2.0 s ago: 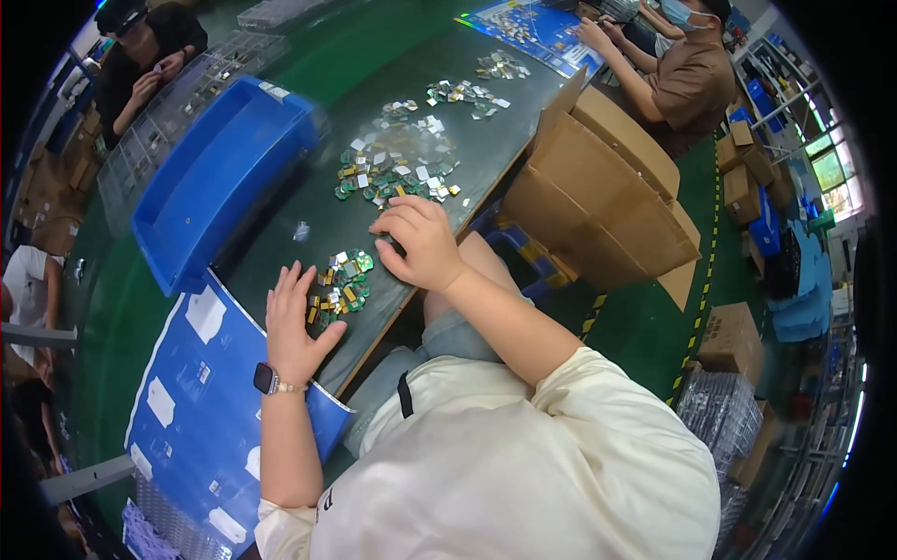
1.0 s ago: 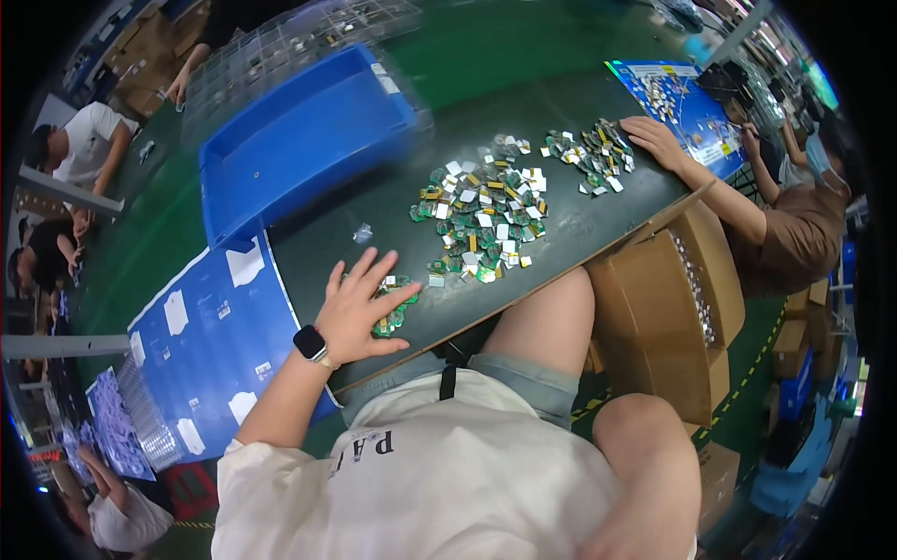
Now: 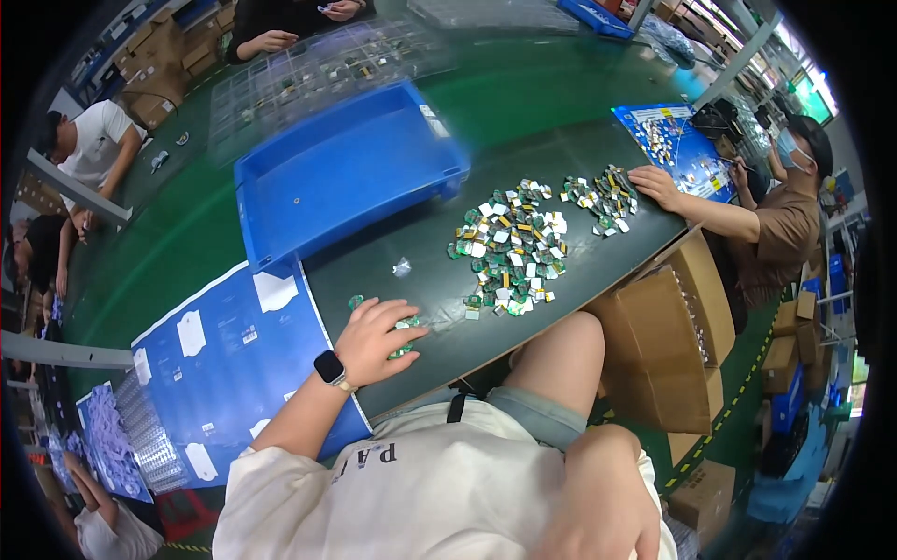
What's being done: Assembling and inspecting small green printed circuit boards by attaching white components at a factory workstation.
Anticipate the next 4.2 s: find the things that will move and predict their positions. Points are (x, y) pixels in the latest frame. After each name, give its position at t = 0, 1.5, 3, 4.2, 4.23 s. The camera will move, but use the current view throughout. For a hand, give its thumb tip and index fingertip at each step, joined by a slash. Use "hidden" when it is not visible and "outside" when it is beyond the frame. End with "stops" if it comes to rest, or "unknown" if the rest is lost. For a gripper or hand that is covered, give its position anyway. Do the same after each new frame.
small green circuit board with white component: hidden hidden (407, 307) (376, 284) (377, 285)
left hand: (412, 357)/(423, 331) (370, 304)/(389, 303) (398, 317)/(413, 318) (385, 301)/(382, 283) (384, 301)/(382, 282)
right hand: outside (481, 308)/(484, 303) (422, 311)/(417, 299) (436, 194)/(435, 185) (436, 185)/(433, 175)

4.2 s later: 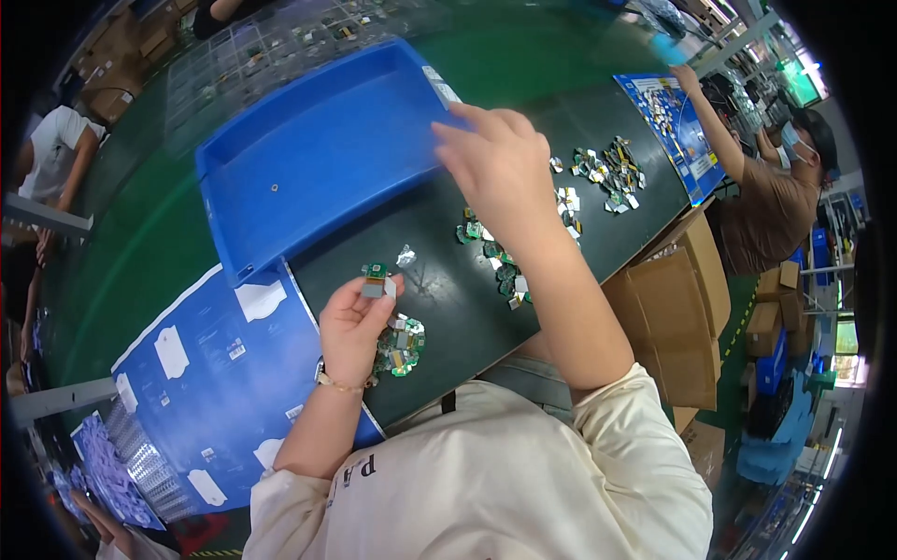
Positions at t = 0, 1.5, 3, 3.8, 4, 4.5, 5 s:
small green circuit board with white component: (376, 280) (422, 313) (426, 308) stops
left hand: (387, 298)/(381, 276) (410, 327)/(419, 312) (403, 307)/(416, 304) (400, 305)/(415, 302) (401, 304)/(417, 302) (404, 306)/(418, 302) (415, 326)/(419, 314)
right hand: (451, 163)/(449, 151) (429, 318)/(424, 303) (427, 320)/(432, 317) (423, 317)/(444, 315) (423, 318)/(444, 315) (425, 318)/(445, 316) (427, 320)/(443, 293)

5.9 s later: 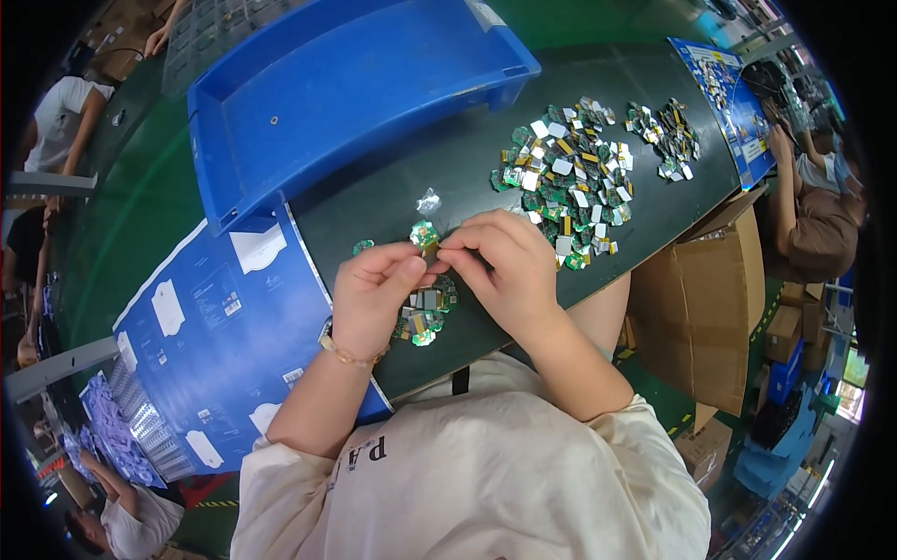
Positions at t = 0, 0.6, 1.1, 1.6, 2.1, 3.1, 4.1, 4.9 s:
small green circuit board with white component: (425, 239) (407, 228) (445, 277) hidden hidden hidden hidden hidden
small green circuit board with white component: hidden hidden hidden hidden (483, 217) (398, 233) (452, 253) (449, 262)
left hand: (416, 262)/(426, 251) (399, 244)/(410, 225) (429, 281)/(422, 272) (442, 288)/(429, 281) (458, 317)/(466, 291) (376, 234)/(385, 222) (429, 275)/(429, 248) (418, 262)/(437, 255)
right hand: (450, 253)/(458, 244) (452, 254)/(461, 249) (435, 201)/(436, 183) (532, 166)/(531, 149) (506, 223)/(523, 225) (488, 152)/(458, 74) (453, 270)/(457, 261) (451, 269)/(468, 268)

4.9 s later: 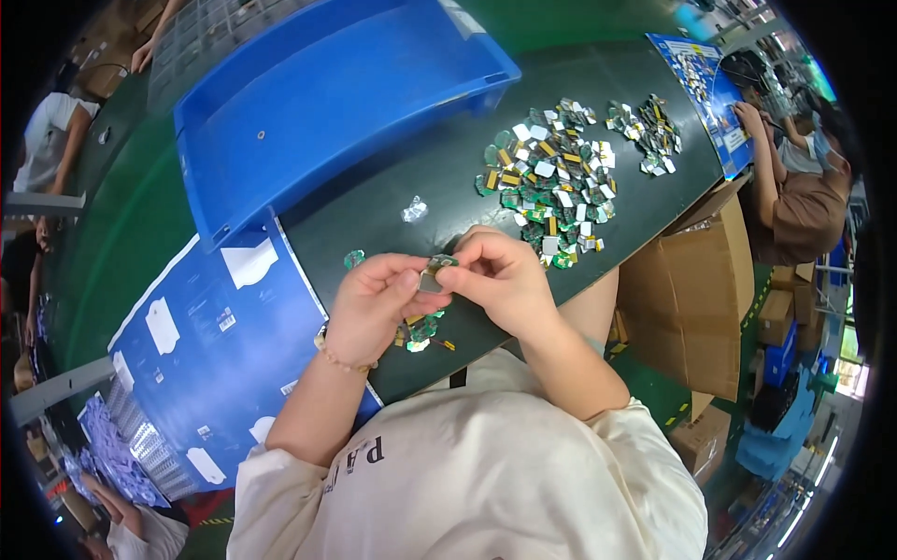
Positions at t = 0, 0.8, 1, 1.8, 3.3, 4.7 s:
small green circuit board with white component: (437, 270) (426, 263) (425, 263) (428, 261) (405, 248) hidden
left hand: (407, 273)/(425, 264) (396, 262)/(419, 251) (396, 262)/(420, 250) (409, 274)/(415, 265) (401, 274)/(405, 244) (424, 279)/(417, 286)
right hand: (440, 278)/(457, 275) (431, 272)/(446, 267) (431, 271)/(445, 265) (427, 266)/(441, 245) (432, 269)/(443, 266) (396, 33)/(377, 25)

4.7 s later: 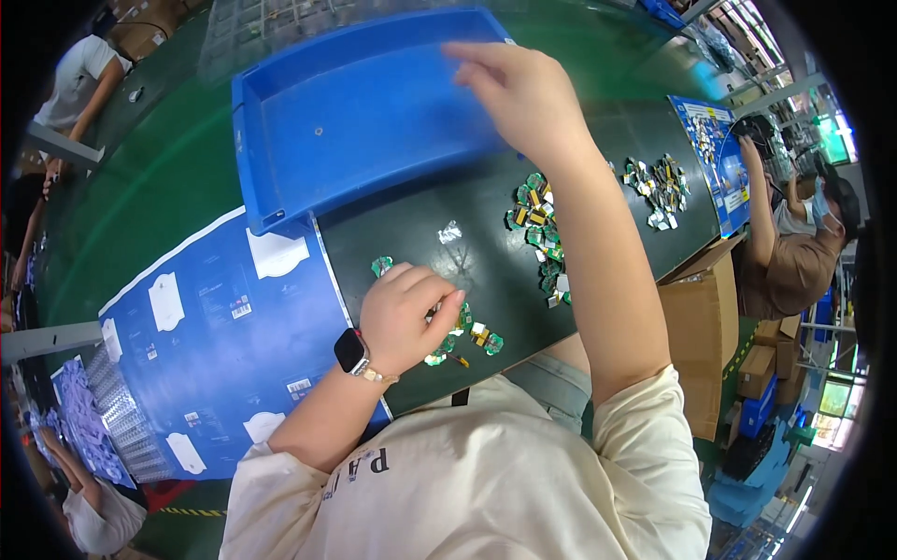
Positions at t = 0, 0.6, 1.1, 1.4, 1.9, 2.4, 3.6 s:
left hand: (453, 295)/(446, 300) (486, 364)/(499, 347) (466, 363)/(482, 291) (470, 356)/(490, 324) (476, 351)/(493, 316) (472, 359)/(480, 341) (451, 298)/(463, 287)
right hand: (476, 67)/(459, 54) (564, 114)/(565, 79) (558, 204)/(555, 200) (617, 160)/(608, 145) (466, 64)/(452, 42) (511, 83)/outside (481, 280)/(495, 281)

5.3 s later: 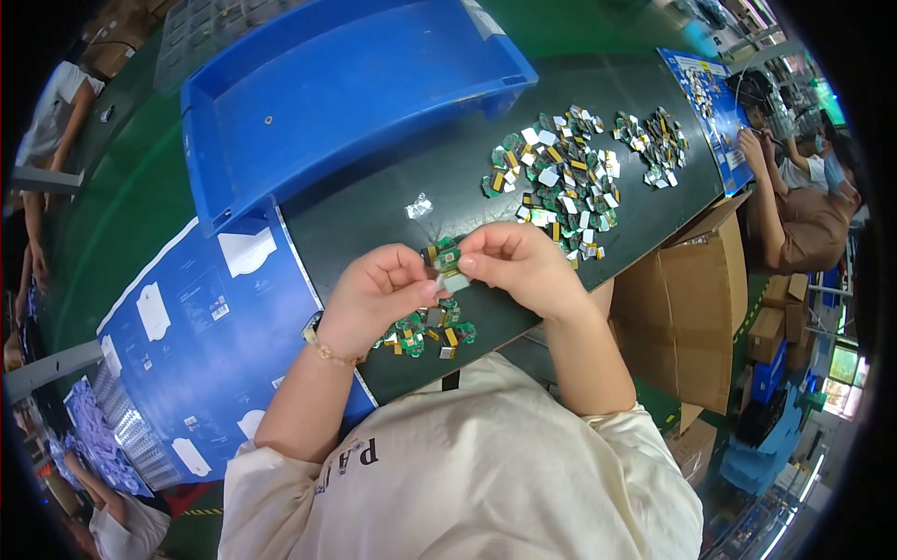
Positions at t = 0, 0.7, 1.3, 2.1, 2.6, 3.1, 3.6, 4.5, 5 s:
small green circuit board with white component: (448, 263) (450, 279) (441, 272) (437, 265) (434, 254) (414, 236) (427, 251) (370, 229) (421, 267)
left hand: (427, 284)/(429, 276) (418, 280)/(437, 273) (409, 266)/(430, 263) (411, 262)/(428, 259) (417, 278)/(426, 267) (395, 263)/(411, 240) (413, 278)/(417, 256) (363, 246)/(369, 233) (405, 274)/(401, 265)
right hand: (460, 262)/(456, 261) (448, 298)/(458, 281) (439, 286)/(456, 271) (440, 274)/(460, 263) (436, 282)/(444, 248) (440, 256)/(446, 244) (444, 256)/(450, 250) (428, 202)/(430, 185) (451, 266)/(448, 249)

